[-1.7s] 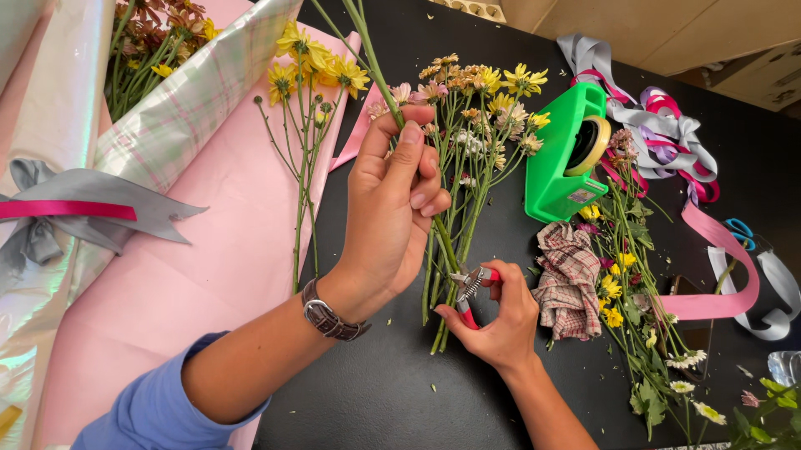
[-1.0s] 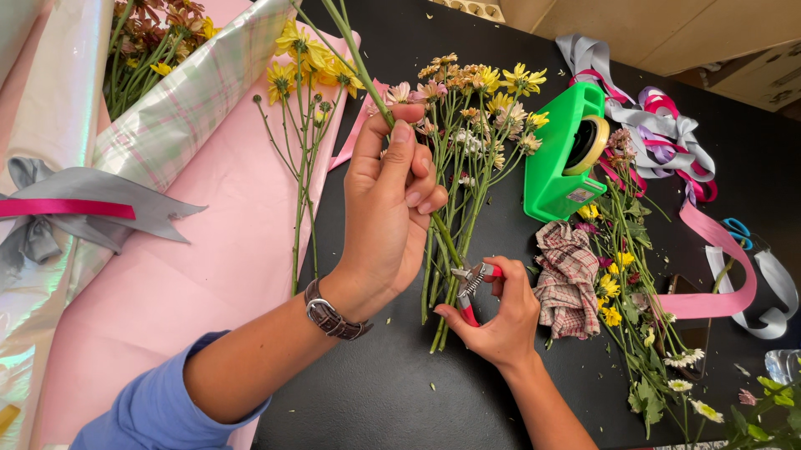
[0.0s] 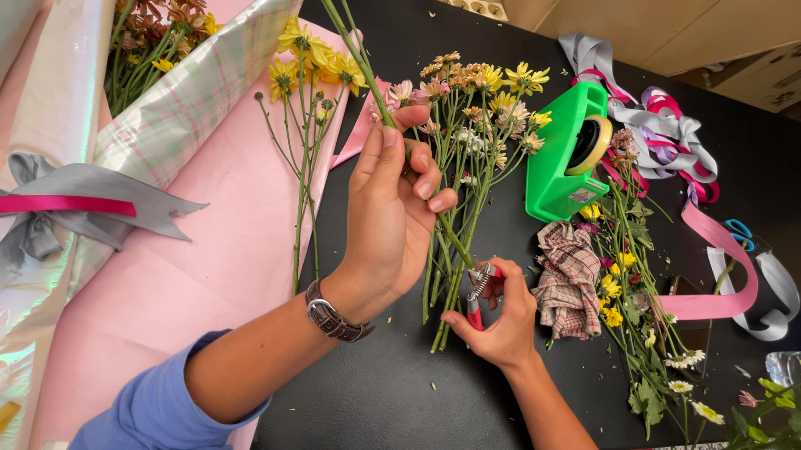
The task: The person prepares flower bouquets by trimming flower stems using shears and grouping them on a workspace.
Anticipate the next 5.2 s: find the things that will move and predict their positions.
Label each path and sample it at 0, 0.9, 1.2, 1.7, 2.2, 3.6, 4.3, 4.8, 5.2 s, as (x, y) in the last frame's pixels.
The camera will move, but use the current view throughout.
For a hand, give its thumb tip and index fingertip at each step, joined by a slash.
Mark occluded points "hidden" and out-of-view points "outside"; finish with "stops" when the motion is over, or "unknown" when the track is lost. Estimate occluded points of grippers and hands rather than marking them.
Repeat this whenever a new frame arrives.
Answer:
red-handled pruning shears: (479, 286) (552, 276) (545, 276) (551, 273) (559, 274) (525, 283) (489, 285) stops
pink chrysanthemum stem: (386, 115) (521, 115) (581, 112) (593, 102) (357, 160) (381, 164) stops
tan-orange chrysanthemum stem: (453, 155) (453, 155) (453, 155) (453, 155) (453, 155) (386, 121) (370, 116) (354, 121) (362, 118)
left hand: (397, 131)/(419, 116) (482, 189)/(507, 151) (480, 204)/(513, 168) (486, 200)/(526, 183) (344, 219)/(334, 180) (454, 189)/(457, 183) (456, 191)/(443, 191) (446, 189)/(434, 188) (444, 190)/(450, 185)
right hand: (444, 315)/(486, 265) (507, 289)/(550, 253) (496, 290)/(549, 249) (502, 286)/(556, 247) (514, 284)/(564, 246) (482, 307)/(531, 254) (458, 303)/(506, 259) (466, 294)/(499, 289) (458, 303)/(503, 264)

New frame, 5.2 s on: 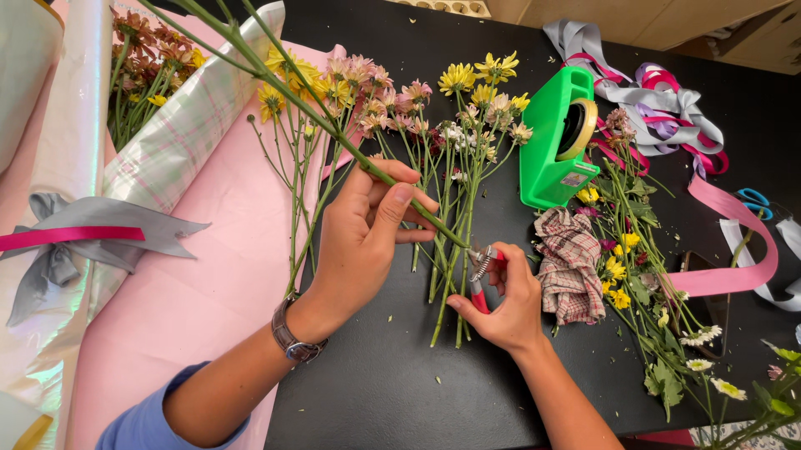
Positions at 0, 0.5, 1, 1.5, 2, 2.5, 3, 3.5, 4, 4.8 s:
red-handled pruning shears: (481, 270) (472, 274) (476, 274) (476, 275) (475, 276) (526, 266) (530, 267) (530, 267) (530, 262) (470, 271)
tan-orange chrysanthemum stem: (332, 127) (345, 124) (343, 124) (343, 126) (341, 128) (392, 119) (457, 116) (356, 120) (326, 153) (326, 153)
branching pink chrysanthemum stem: (425, 181) (425, 181) (425, 181) (425, 181) (425, 181) (425, 181) (425, 181) (425, 181) (425, 181) (438, 120)
left hand: (405, 185)/(413, 180) (418, 192)/(428, 187) (412, 189)/(422, 184) (413, 189)/(423, 186) (408, 184)/(415, 185) (437, 220)/(443, 218) (445, 239)/(439, 245) (344, 237)/(336, 198) (401, 236)/(375, 229) (433, 210)/(427, 193)
right hand: (449, 295)/(490, 253) (443, 302)/(480, 252) (442, 311)/(479, 254) (451, 317)/(480, 252) (456, 314)/(472, 274) (486, 298)/(513, 234) (486, 299)/(526, 233) (489, 297)/(528, 233) (492, 290)/(526, 231) (454, 317)/(452, 246)

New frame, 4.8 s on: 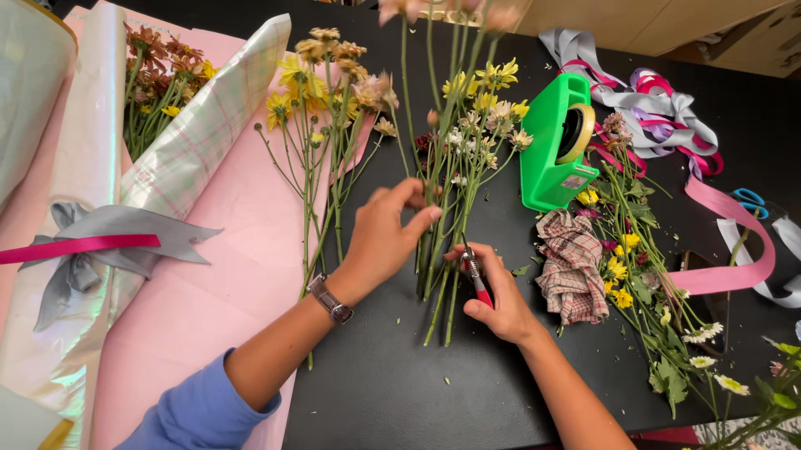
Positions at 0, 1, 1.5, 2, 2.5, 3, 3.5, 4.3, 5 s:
red-handled pruning shears: (474, 271) (479, 268) (479, 267) (475, 269) (474, 271) (515, 257) (466, 280) (478, 272) (451, 276)
branching pink chrysanthemum stem: (443, 125) (444, 118) (476, 132) (458, 128) (440, 122) (408, 121) (361, 115) (343, 114) (371, 115)
left hand: (438, 212)/(431, 195) (429, 195)/(450, 176) (441, 203)/(455, 193) (444, 204)/(456, 188) (439, 204)/(448, 186) (417, 184)/(427, 165) (378, 151)/(384, 135) (367, 145)/(373, 128) (387, 161)/(389, 135)
right hand: (460, 316)/(456, 247) (457, 308)/(475, 241) (455, 301)/(478, 240) (449, 299)/(477, 257) (448, 293)/(474, 267) (483, 287)/(503, 244) (439, 311)/(469, 256) (455, 300)/(473, 262) (435, 305)/(462, 263)

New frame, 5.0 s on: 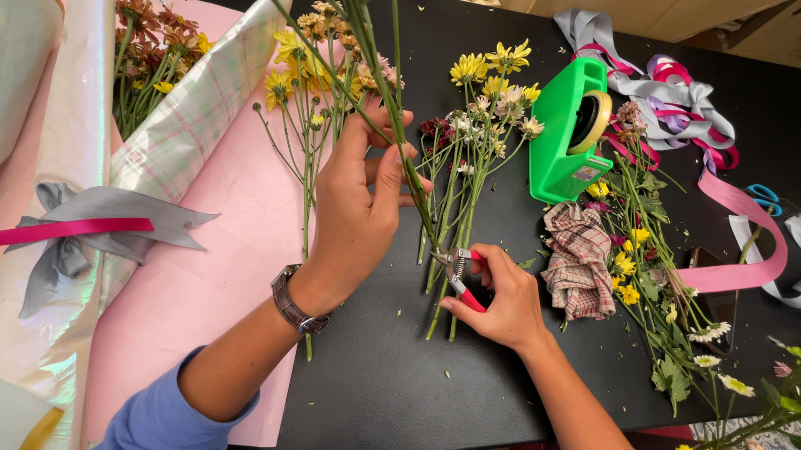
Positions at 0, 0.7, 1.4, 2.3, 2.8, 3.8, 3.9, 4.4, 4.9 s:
red-handled pruning shears: (458, 271) (454, 262) (474, 252) (505, 238) (512, 240) (511, 240) (513, 242) (515, 242) (509, 248)
branching pink chrysanthemum stem: (388, 100) (399, 99) (310, 145) (366, 165) (334, 164) (338, 174) stops
dark red chrysanthemum stem: (433, 169) (433, 169) (433, 169) (433, 169) (433, 169) (452, 177) (459, 172) (484, 79) (448, 105)
left hand: (398, 151)/(402, 122) (400, 151)/(413, 120) (301, 199)/(293, 169) (429, 261)/(419, 247) (401, 199)/(361, 150) (395, 221)/(406, 211) (373, 195)/(389, 180) (419, 186)/(433, 173) (444, 202)/(442, 190)
right hand: (441, 301)/(470, 258) (445, 290)/(473, 248) (459, 282)/(488, 242) (479, 260)/(506, 229) (485, 260)/(512, 227) (481, 266)/(506, 229) (484, 265)/(508, 228) (483, 265)/(513, 228) (479, 272)/(512, 230)

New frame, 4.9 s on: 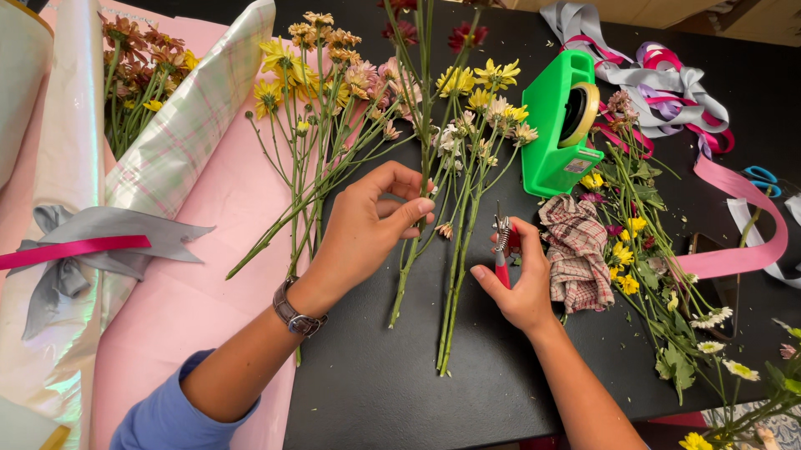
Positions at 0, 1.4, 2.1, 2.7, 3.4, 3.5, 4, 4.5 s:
red-handled pruning shears: (502, 244) (480, 253) (475, 256) (512, 243) stops
dark red chrysanthemum stem: (427, 106) (372, 123) (374, 132) (416, 106) (309, 125) (302, 123) stops
white chrysanthemum stem: (432, 206) (432, 206) (432, 206) (432, 206) (432, 206) (432, 206) (439, 168) (318, 102)
left hand: (431, 202)/(429, 190) (436, 200)/(434, 187) (432, 202)/(441, 186) (422, 193)/(440, 173) (312, 185)/(298, 183) (326, 179)/(299, 156) (402, 222)/(391, 227) (391, 167)/(406, 160)
right hand: (473, 269)/(504, 226) (459, 270)/(489, 249) (450, 282)/(483, 242) (479, 268)/(516, 224) stops

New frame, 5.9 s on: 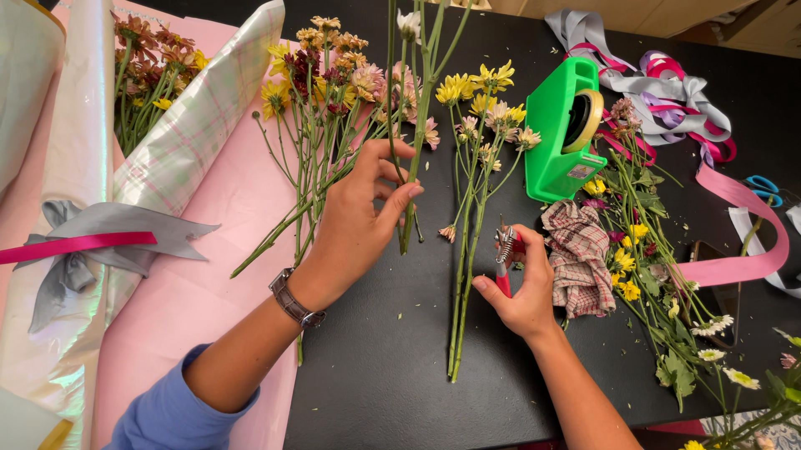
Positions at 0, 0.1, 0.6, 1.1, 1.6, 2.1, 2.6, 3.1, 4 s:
red-handled pruning shears: (504, 251) (505, 251) (476, 253) (478, 251) (483, 249) (521, 245) (492, 256) (485, 260) (477, 259)
white chrysanthemum stem: (423, 106) (428, 106) (501, 135) (507, 138) (494, 135) (540, 143) (399, 122) (405, 123) (383, 125)
left hand: (415, 186)/(407, 154) (427, 198)/(411, 134) (454, 246)/(448, 164) (458, 240)/(461, 164) (452, 242)/(455, 159) (446, 222)/(456, 197) (434, 201)/(443, 187) (434, 196)/(435, 179) (429, 193)/(423, 179)
right hand: (474, 278)/(511, 228) (474, 277)/(511, 227) (454, 277)/(495, 232) (460, 270)/(501, 232) (470, 262)/(505, 246) (488, 266)/(532, 226) (463, 280)/(501, 234) (458, 284)/(494, 236) (454, 275)/(501, 233)

